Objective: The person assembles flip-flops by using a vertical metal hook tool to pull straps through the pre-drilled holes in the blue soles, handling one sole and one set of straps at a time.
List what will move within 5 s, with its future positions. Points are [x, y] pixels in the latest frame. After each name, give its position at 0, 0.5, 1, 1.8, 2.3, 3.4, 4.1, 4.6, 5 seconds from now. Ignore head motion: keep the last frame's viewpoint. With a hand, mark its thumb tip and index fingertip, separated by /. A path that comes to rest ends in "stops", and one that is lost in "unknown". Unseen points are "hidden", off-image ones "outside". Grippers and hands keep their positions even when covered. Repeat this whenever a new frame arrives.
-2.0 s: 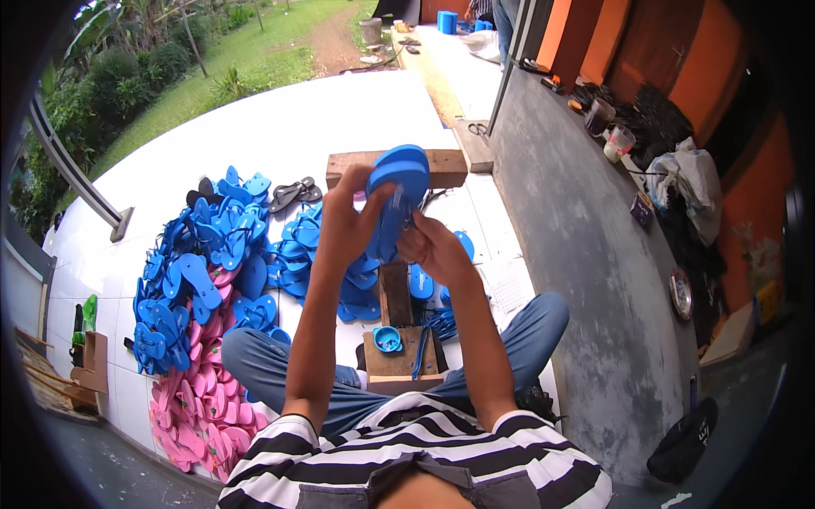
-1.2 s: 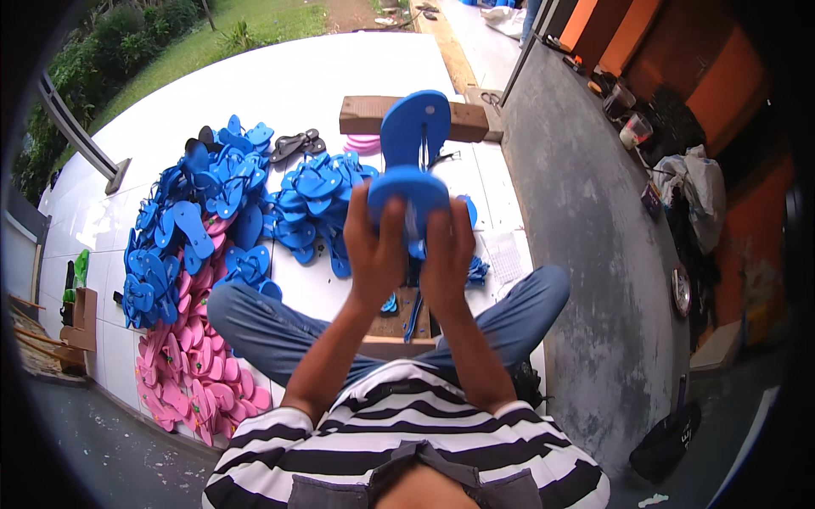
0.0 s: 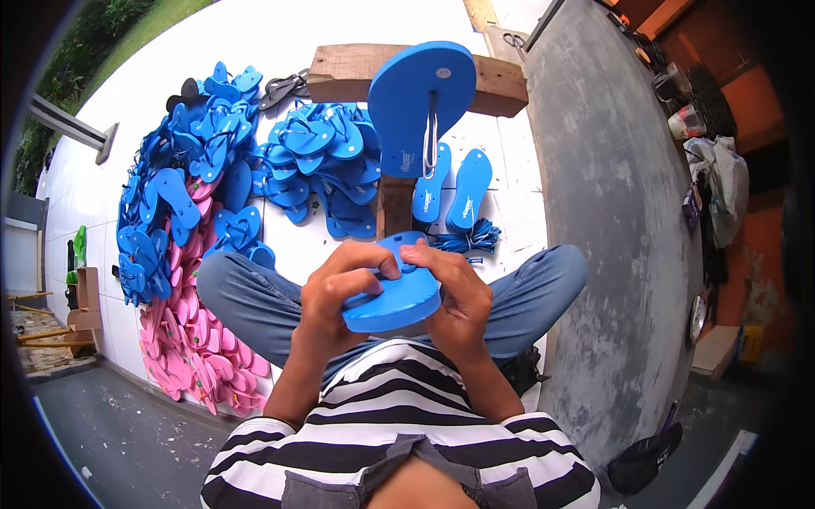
blue flip-flop with strap: [395, 285] [382, 245] [430, 241] [502, 230] [517, 239] stops
blue flip-flop sole: [418, 108] [418, 108] [418, 108] [418, 108] [418, 108] [422, 125] [432, 326] [409, 226] [409, 209]
blue flip-flop strap: [414, 293] [414, 293] [414, 293] [429, 272] [437, 207] [451, 160] [437, 403] [411, 328] [391, 276]
left hand: [406, 303]/[374, 278] [362, 208]/[351, 202] [362, 221]/[362, 216] [431, 270]/[426, 257] [414, 240]/[415, 216] [445, 116]/[439, 87] [444, 333]/[442, 317] [418, 233]/[416, 199] [382, 225]/[357, 199]
right hand: [409, 280]/[411, 252] [410, 239]/[403, 224] [472, 249]/[466, 251] [496, 236]/[495, 240] [458, 193]/[454, 181] [461, 158]/[466, 139] [435, 338]/[445, 297] [421, 243]/[412, 241] [449, 231]/[404, 220]

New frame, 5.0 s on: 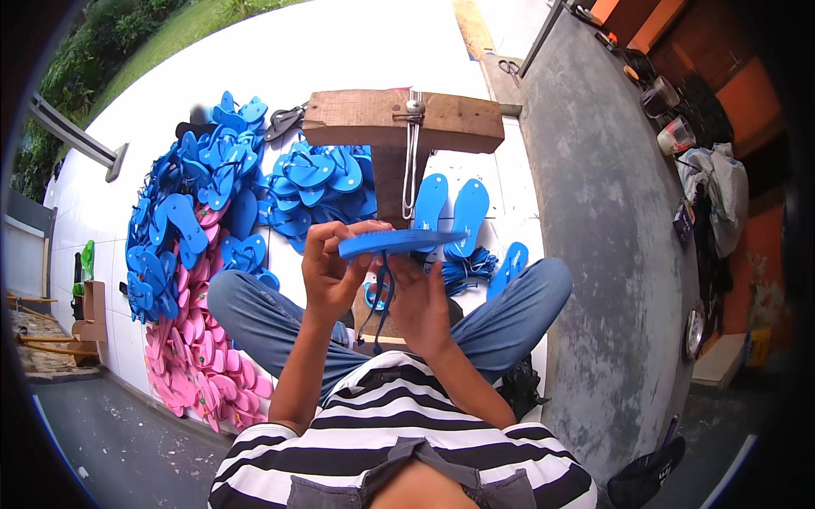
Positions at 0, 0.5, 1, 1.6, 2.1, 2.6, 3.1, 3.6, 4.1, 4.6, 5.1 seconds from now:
blue flip-flop sole: [400, 242] [413, 266] [430, 250] [432, 199] [428, 144] [428, 144] [428, 144] [428, 144] [426, 138] [438, 175] [426, 355]
blue flip-flop strap: [378, 303] hidden hidden [411, 256] [413, 256] [405, 227] [411, 262] [412, 249] [410, 247] [400, 281] [372, 431]
left hand: [372, 257]/[350, 234] [398, 270]/[383, 240] [403, 248]/[396, 225] [393, 202]/[373, 177] [402, 230]/[396, 225] [339, 267]/[351, 243] [399, 256]/[402, 284] [368, 178]/[373, 177] [424, 116]/[412, 107] [426, 159]/[437, 151] [413, 302]/[416, 288]
right hand: [438, 261]/[396, 252] [405, 275]/[425, 256] [412, 257]/[445, 228] [426, 225]/[467, 171] [414, 227]/[432, 214] [465, 274]/[466, 267] [419, 246]/[399, 224] [423, 211]/[430, 195] [419, 184]/[417, 172] [433, 193]/[453, 126] [409, 318]/[422, 279]

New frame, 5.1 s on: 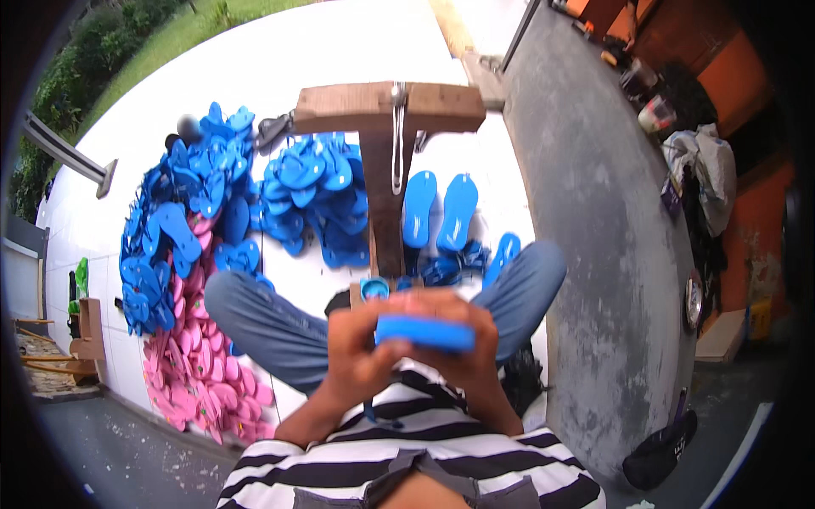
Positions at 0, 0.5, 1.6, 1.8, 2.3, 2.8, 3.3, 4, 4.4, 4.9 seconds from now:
blue flip-flop sole: [424, 332] [392, 245] [377, 207] [367, 202] [377, 121] [377, 121] [377, 121] [376, 153] [382, 157] [388, 276]
blue flip-flop strap: [376, 414] [392, 324] hidden hidden [350, 215] [365, 215] [358, 189] [396, 186] hidden hidden
left hand: [407, 274]/[409, 263] [388, 245]/[380, 228] [392, 223]/[366, 205] [396, 216]/[349, 177] [363, 147]/[328, 124] [394, 257]/[400, 246] [373, 202]/[359, 179] [379, 142]/[367, 119] [386, 132]/[374, 120] [403, 320]/[383, 277]
right hand: [404, 294]/[413, 254] [385, 279]/[397, 277] [403, 226]/[418, 196] [401, 226]/[415, 197] [387, 180]/[414, 163] [443, 250]/[436, 244] [427, 191]/[407, 196] [417, 186]/[397, 197] [424, 147]/[392, 140] [397, 286]/[402, 259]

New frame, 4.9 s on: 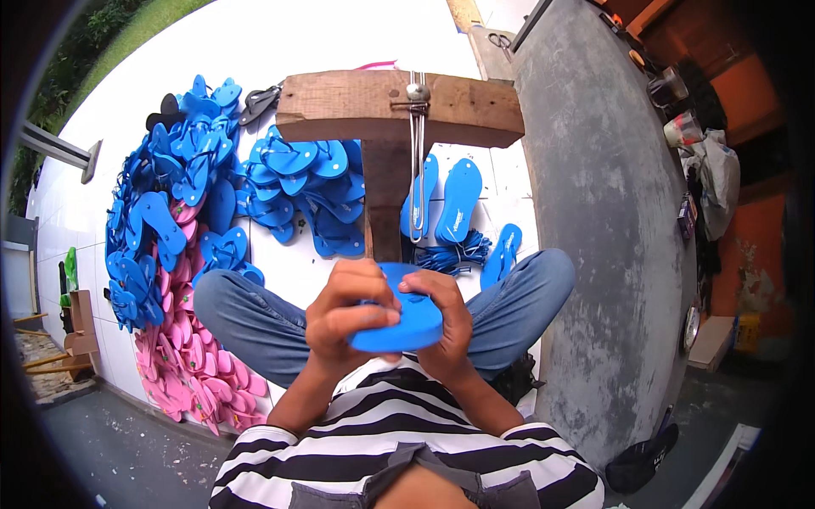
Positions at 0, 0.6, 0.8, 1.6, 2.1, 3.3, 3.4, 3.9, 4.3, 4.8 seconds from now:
blue flip-flop with strap: [502, 255] [502, 255] [502, 255] [502, 255] [501, 248] [401, 330] [403, 323] [348, 288] [337, 274] [264, 150]
blue flip-flop sole: [397, 312] [399, 340] [403, 336] [370, 284] [388, 278] [349, 255] [353, 248] [351, 243] [354, 250] [304, 147]
blue flip-flop strap: hidden hidden hidden [378, 280] [393, 262] [352, 231] [358, 225] hidden hidden hidden
left hand: [417, 371]/[395, 325] [422, 393]/[387, 360] [410, 339]/[377, 325] [329, 277]/[320, 266] [369, 313]/[369, 287] [332, 277]/[362, 263] [331, 277]/[364, 261] [322, 296]/[354, 279] [351, 306]/[359, 294] [288, 155]/[284, 152]
right hand: [406, 318]/[412, 286] [397, 330]/[415, 301] [404, 324]/[419, 296] [475, 244]/[506, 227] [477, 266]/[511, 258] [427, 381]/[457, 338] [423, 374]/[456, 325] [359, 342]/[388, 293] [355, 325]/[371, 277] [431, 230]/[436, 224]

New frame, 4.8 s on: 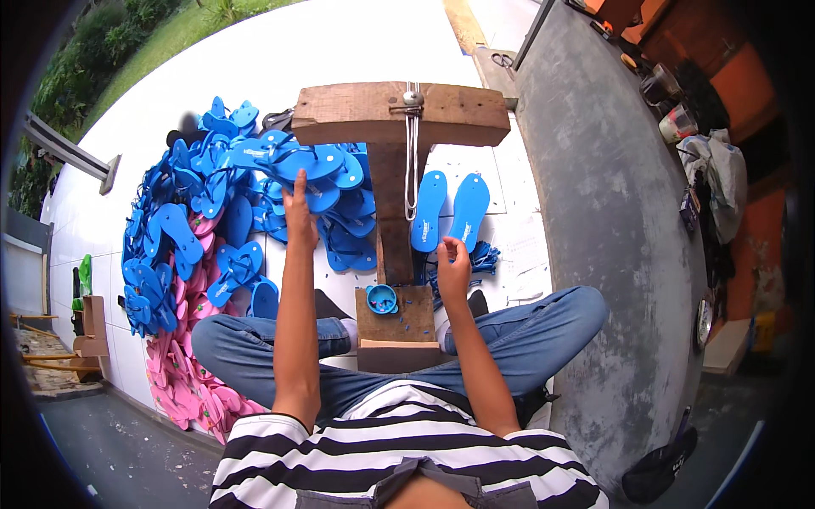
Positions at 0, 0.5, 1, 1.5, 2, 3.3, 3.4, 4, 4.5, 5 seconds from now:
blue flip-flop sole: [428, 210] [428, 207] [417, 289] [403, 269] [417, 249] [414, 146] [405, 147] [395, 130] stops
blue flip-flop sole: [467, 211] [467, 211] [467, 211] [467, 211] [467, 211] [472, 204] [468, 203] [414, 280] [414, 229] [412, 144]
left hand: [302, 173]/[298, 172] [362, 267]/[363, 261] [418, 258]/[405, 235] [408, 295]/[385, 269] [409, 249]/[390, 221] [397, 132]/[381, 88] [378, 137]/[361, 96] [398, 299]/[399, 278] [396, 241]/[377, 208] [391, 141]/[352, 126]
right hand: [439, 244]/[444, 239] [413, 240]/[439, 223] [413, 356]/[453, 313] [420, 278]/[435, 249] [428, 248]/[445, 215] [469, 218]/[491, 220] [468, 217]/[481, 217] [420, 304]/[449, 266] [425, 241]/[449, 213] [422, 163]/[470, 128]

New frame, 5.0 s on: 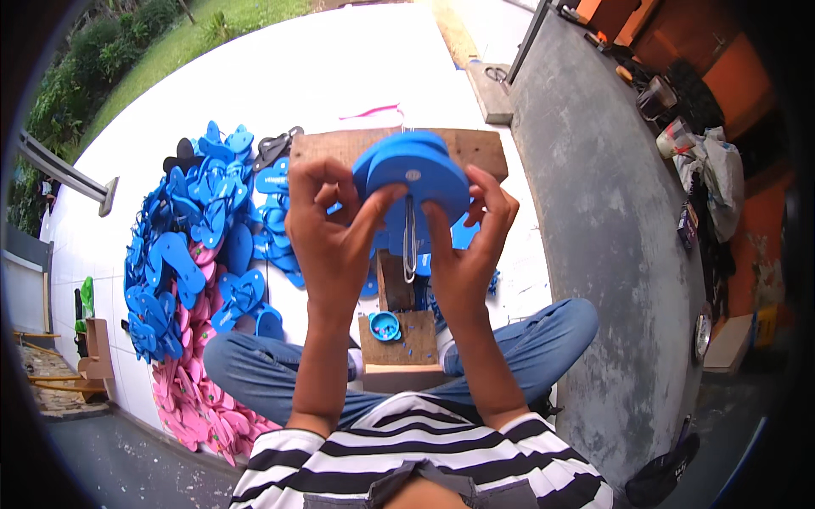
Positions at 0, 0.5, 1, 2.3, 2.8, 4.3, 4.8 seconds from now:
blue flip-flop strap: hidden hidden hidden [419, 325] [395, 328] [412, 316] [419, 312]
blue flip-flop strap: hidden hidden hidden [432, 332] [429, 336] [425, 299] [415, 349]
left hand: [393, 191]/[352, 178] [378, 268]/[373, 262] [401, 309]/[400, 304] [427, 321]/[425, 308] [397, 315]/[403, 322] [418, 323]/[430, 316] [415, 333]/[420, 325]
right hand: [424, 211]/[472, 174] [472, 244]/[475, 245] [442, 300]/[448, 298] [434, 307]/[433, 291] [428, 304]/[421, 313] [423, 313]/[437, 300] [428, 338]/[436, 321]

